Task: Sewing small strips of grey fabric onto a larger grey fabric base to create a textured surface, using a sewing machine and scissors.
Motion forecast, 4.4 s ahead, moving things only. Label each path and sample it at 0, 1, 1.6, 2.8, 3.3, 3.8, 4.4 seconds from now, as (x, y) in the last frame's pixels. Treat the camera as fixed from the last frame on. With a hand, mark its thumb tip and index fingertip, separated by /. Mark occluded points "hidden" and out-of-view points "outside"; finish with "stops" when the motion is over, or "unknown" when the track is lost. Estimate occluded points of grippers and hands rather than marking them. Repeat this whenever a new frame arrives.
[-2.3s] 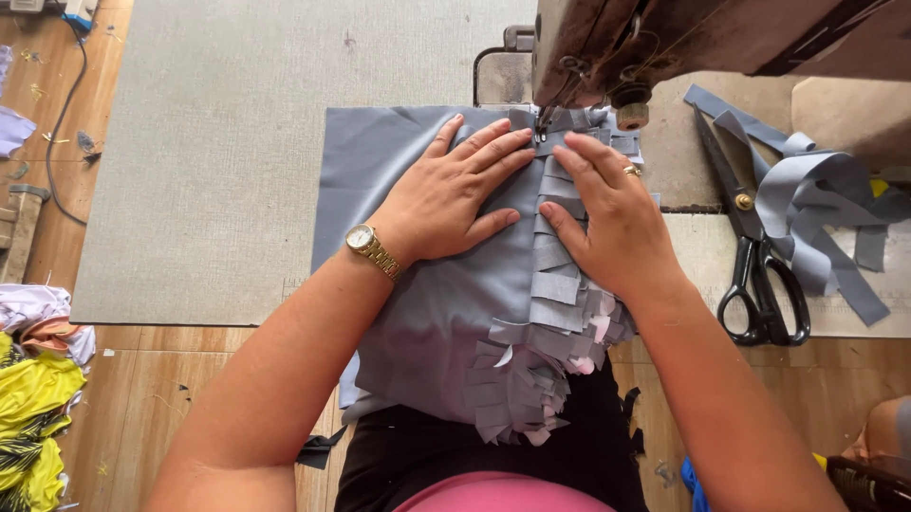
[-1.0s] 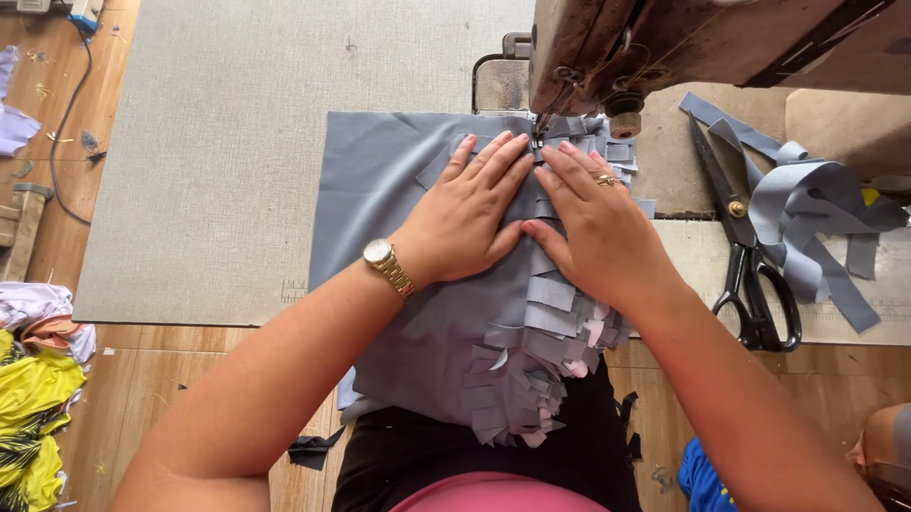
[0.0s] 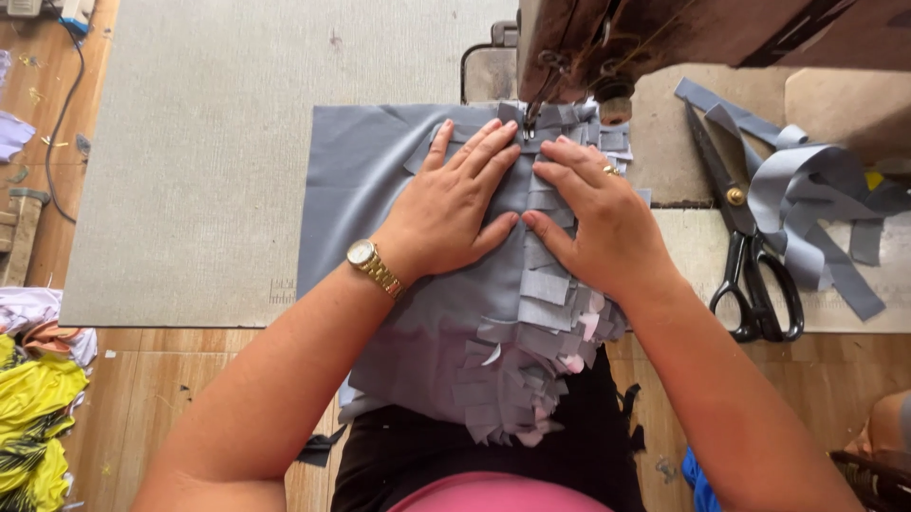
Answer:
grey fabric base with fringe: (455, 274) (451, 261) (456, 254) (449, 250) stops
black tailor scissors: (740, 222) (740, 222) (731, 225) (535, 230) (709, 254) (717, 211) (717, 211)
grey fabric strip: (527, 146) (458, 138) (463, 124) (412, 123) (415, 129) (465, 155) (516, 153)
left hand: (518, 218)/(518, 146) (517, 201)/(516, 130) (432, 123)/(444, 121) (414, 115)/(431, 115) (438, 108)/(450, 103) (482, 164)/(492, 143) (489, 143)/(495, 135)
right hand: (527, 215)/(536, 169) (561, 222)/(570, 157) (717, 311)/(742, 285) (574, 260)/(570, 289) (701, 310)/(733, 314) (709, 285)/(732, 253) (549, 154)/(553, 156)

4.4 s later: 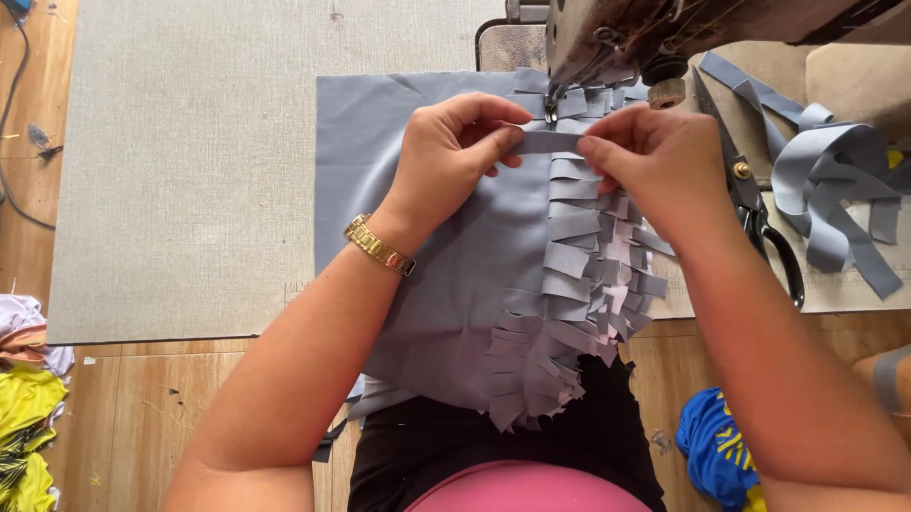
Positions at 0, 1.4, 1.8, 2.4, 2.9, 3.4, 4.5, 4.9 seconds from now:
grey fabric strip: (547, 142) (554, 134) (558, 130) (558, 131) (559, 132) (562, 131) (563, 123) (547, 122)
left hand: (520, 132)/(526, 124) (533, 180)/(551, 137) (534, 177)/(551, 138) (533, 179)/(551, 137) (532, 182)/(548, 138) (532, 181)/(547, 139) (527, 174)/(545, 126) (523, 201)/(535, 139)
right hand: (580, 143)/(584, 144) (571, 154)/(564, 134) (567, 157)/(562, 138) (569, 155)/(558, 144) (571, 153)/(570, 135) (573, 153)/(577, 156) (574, 145)/(577, 143) (575, 194)/(570, 159)

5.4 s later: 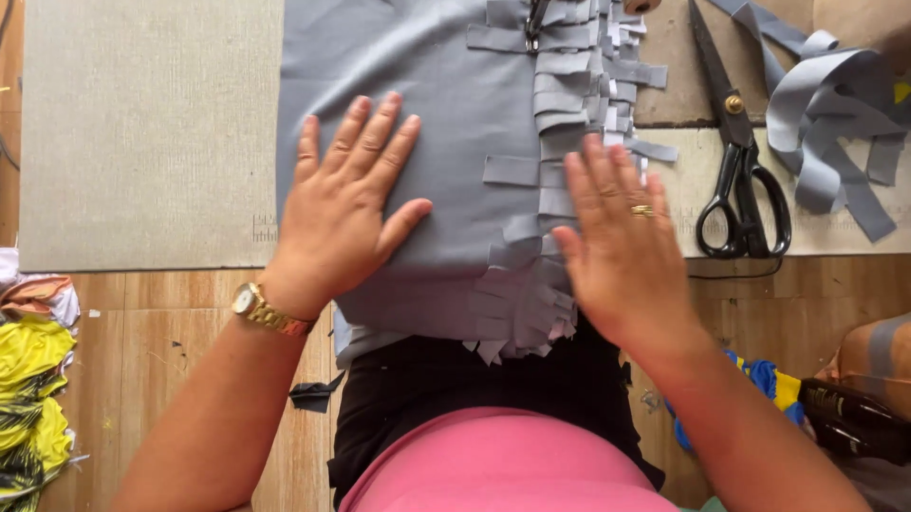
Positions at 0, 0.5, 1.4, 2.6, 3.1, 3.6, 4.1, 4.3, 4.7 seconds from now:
grey fabric base with fringe: (453, 164) (449, 166) (453, 193) (450, 171) stops
grey fabric strip: hidden hidden hidden hidden hidden hidden hidden (633, 337) (544, 292)
left hand: (429, 203)/(416, 119) (348, 241)/(310, 177) (346, 346)/(345, 322) (287, 281)/(282, 262) (343, 257)/(340, 231) (348, 275)/(350, 239) (510, 353)/(519, 252) (540, 368)/(555, 252) (486, 280)/(479, 279)
right hand: (557, 231)/(570, 158) (351, 329)/(355, 230) (563, 372)/(559, 335) (690, 319)/(694, 295) (834, 240)/(851, 234) (892, 157)/outside unknown

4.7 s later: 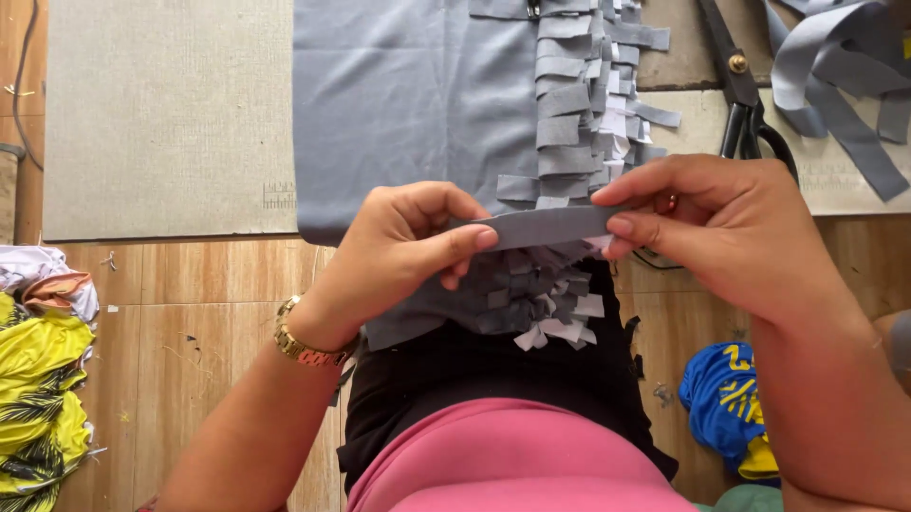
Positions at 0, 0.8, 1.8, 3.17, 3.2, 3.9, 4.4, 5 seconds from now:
grey fabric strip: (548, 226) (511, 7) (482, 10) stops
left hand: (493, 237)/(485, 237) (474, 19)/(482, 13) outside (513, 96)/(527, 45) (513, 97)/(527, 41) (510, 99)/(527, 19) (507, 105)/(535, 33) (503, 100)/(526, 33)
right hand: (610, 225)/(604, 202) (554, 21)/(557, 16) (609, 27)/(606, 7) (555, 74)/(547, 56) (556, 76)/(550, 49) (562, 73)/(575, 21) (540, 100)/(539, 38) (536, 102)/(542, 41)

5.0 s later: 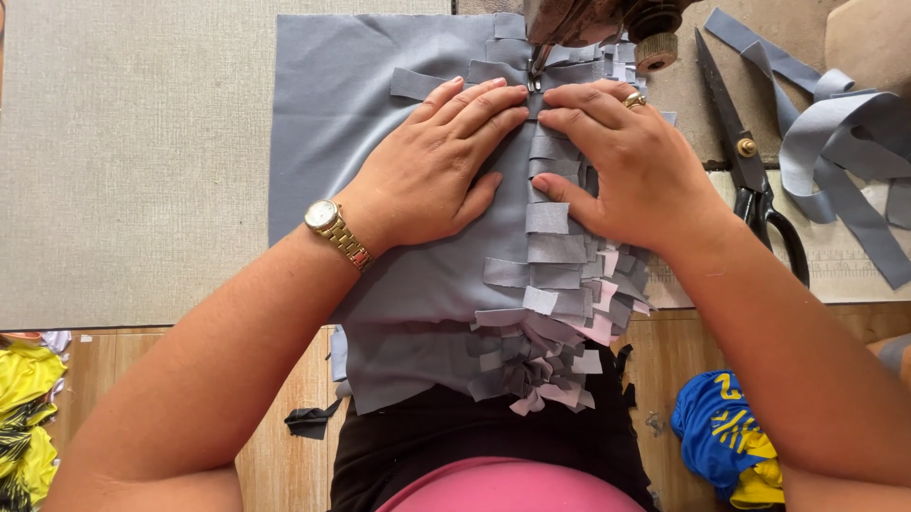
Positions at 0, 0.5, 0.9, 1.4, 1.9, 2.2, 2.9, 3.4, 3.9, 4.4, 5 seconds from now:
black tailor scissors: (752, 174) (752, 174) (752, 174) (752, 174) (752, 174) (752, 174) (571, 272) (525, 204) (525, 209) (529, 210) (643, 251)
grey fabric strip: (477, 95) (475, 93) (476, 95) (476, 80) (490, 79) (473, 76) (462, 67) (448, 67) (450, 73) (448, 75) (419, 69)
left hand: (501, 178)/(526, 110) (499, 172)/(524, 107) (500, 169)/(526, 103) (500, 159)/(525, 95) (491, 136)/(495, 83) (427, 71)/(428, 37) (413, 51)/(415, 50) (418, 56)/(421, 57) (420, 64)/(423, 70) (415, 67)/(418, 74) (393, 54)/(398, 51)
right hand: (536, 180)/(543, 118) (537, 173)/(545, 113) (540, 164)/(546, 110) (552, 137)/(548, 98) (606, 160)/(613, 95) (742, 274)/(781, 241) (692, 337)/(591, 320) (604, 260)/(547, 277) (576, 256)/(543, 282) (583, 258)/(550, 283) (706, 346)/(675, 326)

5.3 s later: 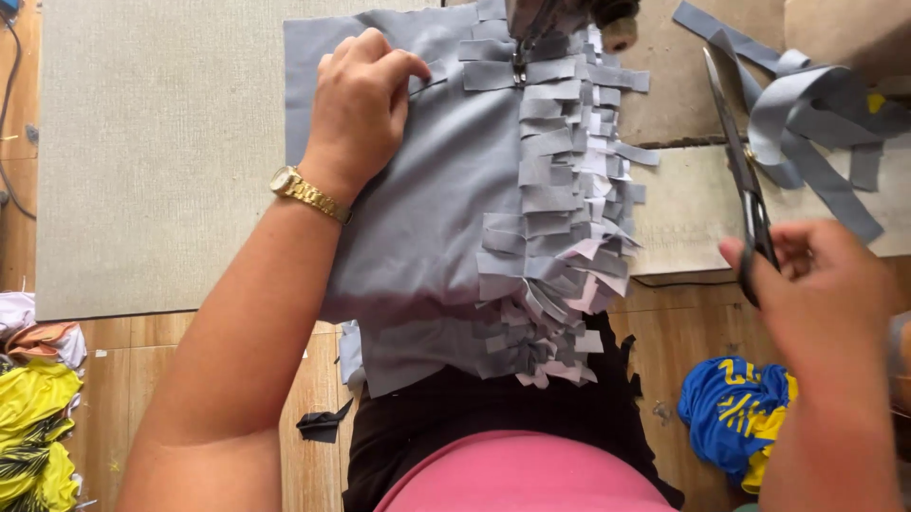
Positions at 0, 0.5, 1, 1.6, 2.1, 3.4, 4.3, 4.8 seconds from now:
black tailor scissors: (746, 185) (746, 167) (747, 157) stops
grey fabric strip: (424, 85) (380, 172) (380, 166) (381, 164) (383, 164) (524, 95) (537, 97) (530, 96)
left hand: (401, 84)/(422, 80) (347, 179)/(379, 153) (345, 180)/(376, 151) (345, 185)/(375, 152) (350, 180)/(377, 150) (506, 93)/(509, 98) (512, 149)/(521, 100) (508, 143)/(527, 104)
right hand: (726, 247)/(758, 243) (713, 244)/(738, 194) (462, 259)/(503, 175) (432, 222)/(449, 137) (559, 213)/(617, 133) (532, 81)/(551, 86) (557, 123)/(552, 118) (542, 146)/(535, 105)

